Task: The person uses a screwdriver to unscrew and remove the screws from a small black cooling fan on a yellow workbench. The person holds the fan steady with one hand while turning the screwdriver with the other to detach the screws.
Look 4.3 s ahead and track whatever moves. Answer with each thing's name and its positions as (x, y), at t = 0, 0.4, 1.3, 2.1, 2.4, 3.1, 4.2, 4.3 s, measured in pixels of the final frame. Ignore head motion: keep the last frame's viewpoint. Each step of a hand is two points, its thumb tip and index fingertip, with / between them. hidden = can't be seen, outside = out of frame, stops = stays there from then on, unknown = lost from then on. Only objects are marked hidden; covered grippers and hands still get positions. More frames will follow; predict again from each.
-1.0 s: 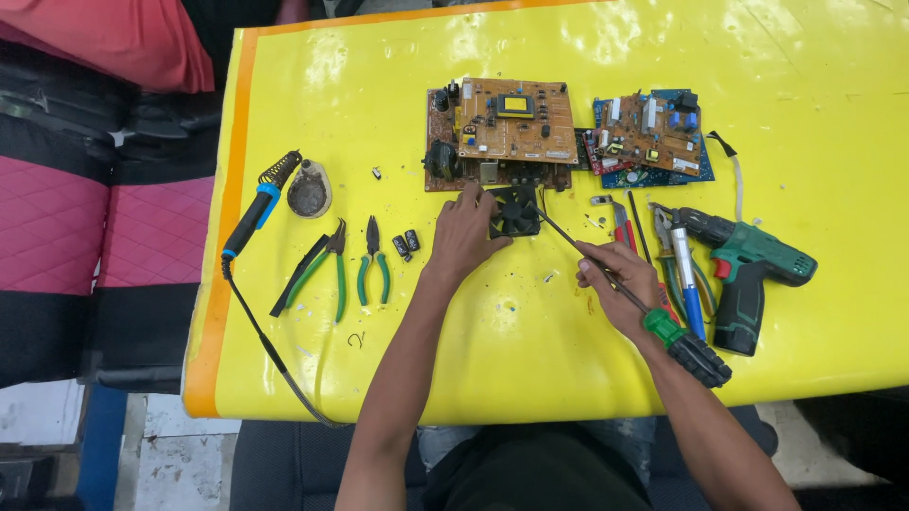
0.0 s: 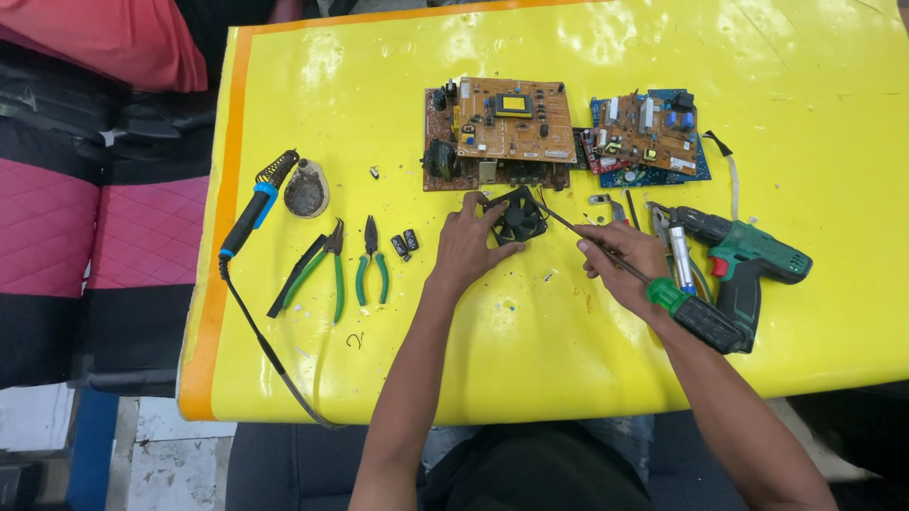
screwdriver with green and black handle: (658, 287) (647, 287) (667, 279) (623, 246) (630, 240) (630, 223) (651, 222) (638, 217)
left hand: (520, 247)/(503, 207) (519, 245)/(499, 195) (519, 248)/(498, 220) (524, 246)/(486, 193) (524, 246)/(486, 195) (522, 247)/(486, 202) stops
right hand: (583, 243)/(580, 229) (581, 249)/(572, 229) (590, 236)/(580, 229) (547, 235)/(542, 235) (560, 219)/(554, 216) (561, 204)/(556, 208) (576, 205)/(569, 211) (563, 204)/(558, 208)

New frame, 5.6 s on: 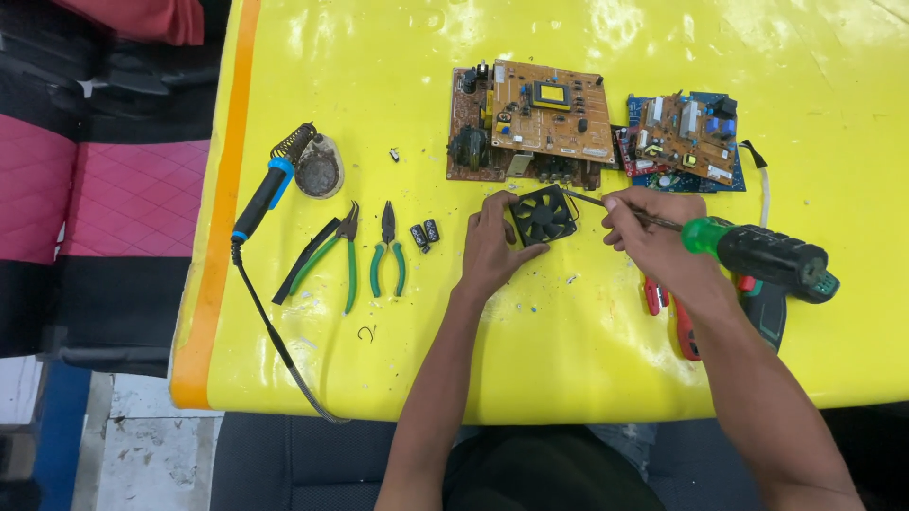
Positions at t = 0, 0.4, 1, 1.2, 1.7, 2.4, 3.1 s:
screwdriver with green and black handle: (692, 231) (659, 221) (656, 222) (713, 224) (692, 226) (705, 235) (657, 234)
right hand: (610, 205)/(601, 209) (581, 225)/(572, 234) (577, 219)/(566, 228) (621, 199)/(608, 209) (605, 226)/(594, 234) (624, 227)/(613, 233) (592, 212)/(581, 213)

